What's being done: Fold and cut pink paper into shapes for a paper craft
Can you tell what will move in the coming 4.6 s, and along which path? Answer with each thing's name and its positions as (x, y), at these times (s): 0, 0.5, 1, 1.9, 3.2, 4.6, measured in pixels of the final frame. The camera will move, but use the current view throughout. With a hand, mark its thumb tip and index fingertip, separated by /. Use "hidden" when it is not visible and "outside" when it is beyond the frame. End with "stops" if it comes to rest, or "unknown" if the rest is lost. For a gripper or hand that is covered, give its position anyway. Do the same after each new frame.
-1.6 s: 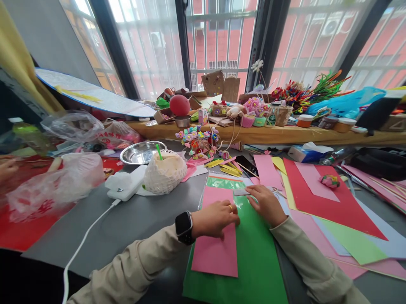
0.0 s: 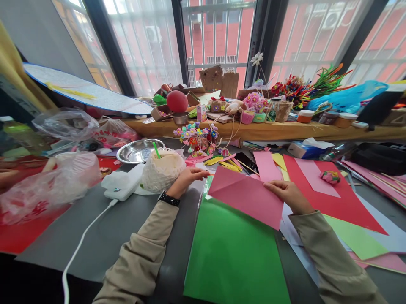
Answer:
creased pink paper sheet: (246, 196) (241, 182) (234, 176) (232, 177) (240, 202) (252, 222)
left hand: (209, 173)/(211, 176) (229, 189)/(231, 189) (224, 182)/(226, 183) (221, 180)/(223, 181) (222, 189)/(226, 188) (208, 199)/(212, 199)
right hand: (265, 185)/(261, 187) (261, 182)/(257, 182) (253, 188)/(252, 179) (251, 189)/(254, 178) (259, 182)/(240, 182) (277, 181)/(274, 188)

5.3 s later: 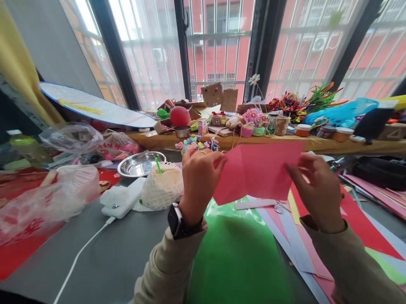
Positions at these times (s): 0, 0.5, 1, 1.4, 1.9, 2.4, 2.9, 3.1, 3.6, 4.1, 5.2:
creased pink paper sheet: (257, 171) (258, 182) (256, 185) (265, 196) (269, 202) (270, 207) (272, 208) (273, 208) (268, 213) (257, 257) (259, 247)
left hand: (229, 157)/(226, 158) (242, 168)/(241, 170) (242, 175)/(246, 168) (252, 181)/(253, 180) (259, 183)/(259, 182) (257, 184)/(256, 185) (258, 186)/(259, 185) (259, 186)/(261, 184) (260, 198)/(258, 202) (262, 213)/(270, 218) (258, 202)/(261, 206)
right hand: (289, 167)/(295, 156) (273, 172)/(272, 162) (268, 175)/(262, 170) (268, 178)/(263, 174) unknown

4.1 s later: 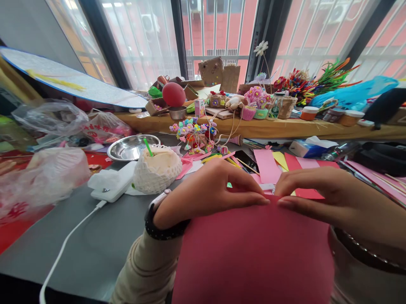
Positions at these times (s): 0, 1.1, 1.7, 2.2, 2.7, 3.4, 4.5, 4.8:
creased pink paper sheet: (255, 249) (258, 237) (236, 227) (240, 230) (244, 238) (243, 228) (241, 220) (241, 221)
left hand: (264, 202)/(272, 207) (259, 189)/(262, 193) (223, 180)/(218, 186) (221, 194)/(211, 197) (223, 198)/(216, 201) (220, 183)/(219, 183) (224, 180)/(224, 178) (224, 181)/(224, 178)
right hand: (281, 202)/(280, 212) (272, 190)/(271, 198) (255, 189)/(253, 194) (256, 191)/(256, 198) (254, 192)/(256, 197) (257, 188)/(256, 192) (259, 185)/(257, 183) (259, 185)/(256, 182)

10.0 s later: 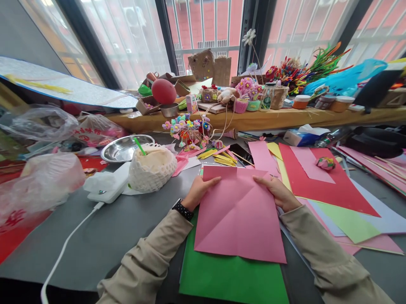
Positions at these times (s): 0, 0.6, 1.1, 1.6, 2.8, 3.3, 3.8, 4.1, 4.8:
creased pink paper sheet: (239, 210) (239, 212) (238, 209) (238, 209) (238, 215) (238, 215) (216, 223) (206, 234) (233, 206)
small clear ruler: hidden hidden hidden hidden hidden hidden (250, 180) (241, 182) (242, 190)
left hand: (222, 179)/(221, 179) (221, 178)/(221, 177) (221, 178)/(220, 178) (220, 177)/(220, 175) (219, 178)/(219, 175) (219, 178)/(220, 176) (200, 183)/(199, 188) (190, 192)/(183, 198) (215, 179)/(213, 182)
right hand: (253, 178)/(252, 177) (251, 178)/(251, 177) (253, 179)/(253, 178) (251, 178)/(249, 176) (250, 178)/(249, 178) (250, 179)/(247, 178) (256, 175)/(255, 176) (251, 185)/(245, 176) (244, 185)/(246, 170)

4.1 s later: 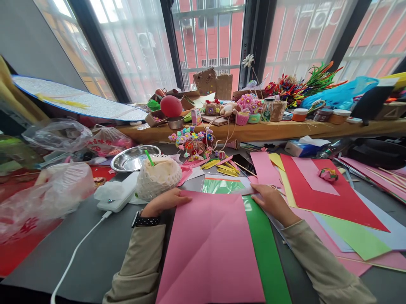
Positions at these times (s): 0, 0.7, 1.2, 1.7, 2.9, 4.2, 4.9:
creased pink paper sheet: (211, 245) (237, 216) (233, 222) (230, 225) (232, 224) (232, 223) (235, 230)
small clear ruler: (244, 192) (245, 201) (237, 210) (233, 214) hidden (234, 213) (234, 217)
left hand: (195, 202)/(188, 207) (219, 189)/(217, 192) (215, 194)/(212, 196) (214, 195)/(210, 197) (214, 192)/(213, 192) (212, 189)/(209, 195) (226, 199)/(225, 204)
right hand: (254, 196)/(249, 186) (248, 195)/(249, 181) (241, 215)/(236, 197) (235, 214)/(233, 194) unknown

